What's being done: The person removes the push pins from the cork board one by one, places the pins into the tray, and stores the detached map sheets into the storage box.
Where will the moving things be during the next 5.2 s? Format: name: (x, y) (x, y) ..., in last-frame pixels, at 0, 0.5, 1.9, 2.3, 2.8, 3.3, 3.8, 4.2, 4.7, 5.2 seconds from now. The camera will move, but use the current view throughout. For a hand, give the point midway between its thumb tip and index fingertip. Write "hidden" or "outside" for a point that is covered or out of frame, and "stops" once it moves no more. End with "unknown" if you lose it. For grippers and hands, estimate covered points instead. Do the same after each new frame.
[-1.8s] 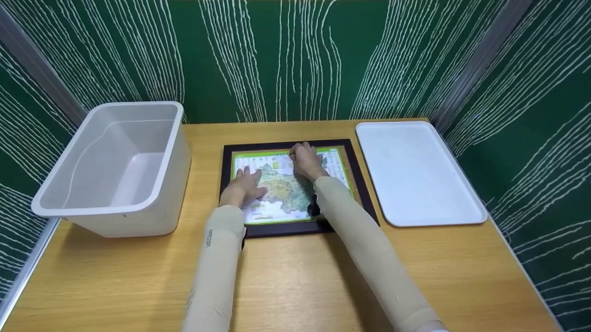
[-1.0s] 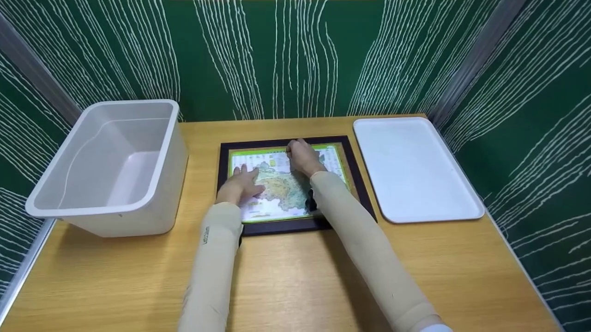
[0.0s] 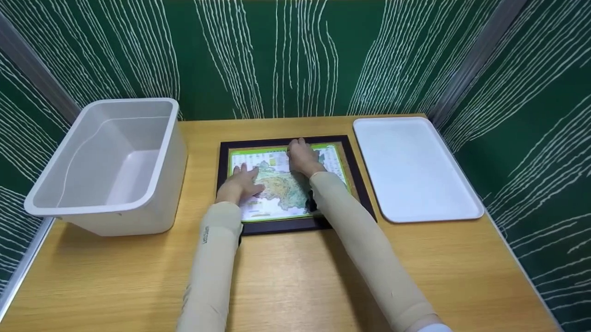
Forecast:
small black push pin: hidden hidden hidden hidden (295, 151) (300, 152) (310, 157) (319, 162) hidden hidden
right hand: (300, 152) (300, 151) (302, 153) (299, 149) (306, 148) (312, 147) (323, 151) (333, 155) (356, 156) (385, 153)

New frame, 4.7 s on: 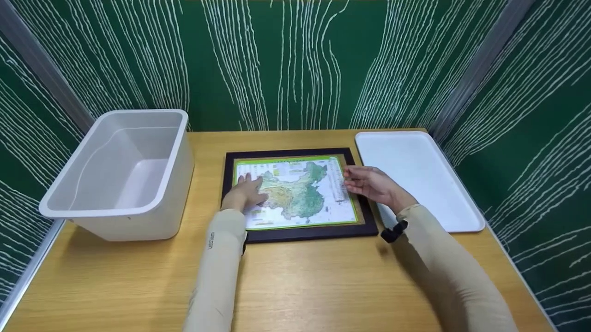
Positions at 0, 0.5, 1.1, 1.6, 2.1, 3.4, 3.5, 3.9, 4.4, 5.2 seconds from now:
right hand: (357, 167) (386, 165) (421, 172) (422, 174) (426, 172) (421, 173) (420, 173) (411, 168) (385, 176) (368, 190)

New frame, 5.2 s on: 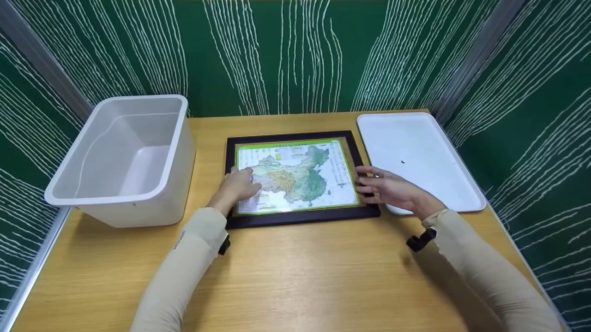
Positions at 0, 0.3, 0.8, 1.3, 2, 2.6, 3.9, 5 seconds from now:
left hand: (268, 175) (267, 176) (267, 176) (267, 173) (258, 190) (255, 197) (253, 195) (244, 173)
right hand: (370, 173) (370, 173) (373, 170) (374, 169) (371, 188) (369, 189) (364, 185) (358, 167)

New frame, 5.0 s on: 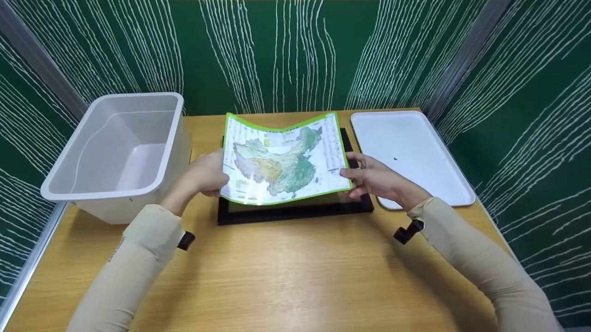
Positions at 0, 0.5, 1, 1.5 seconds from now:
green-bordered map sheet: (283, 163) (270, 146) (253, 143) (237, 137)
left hand: (239, 168) (225, 147) (208, 137) (189, 136)
right hand: (351, 162) (341, 146) (327, 144) (316, 138)

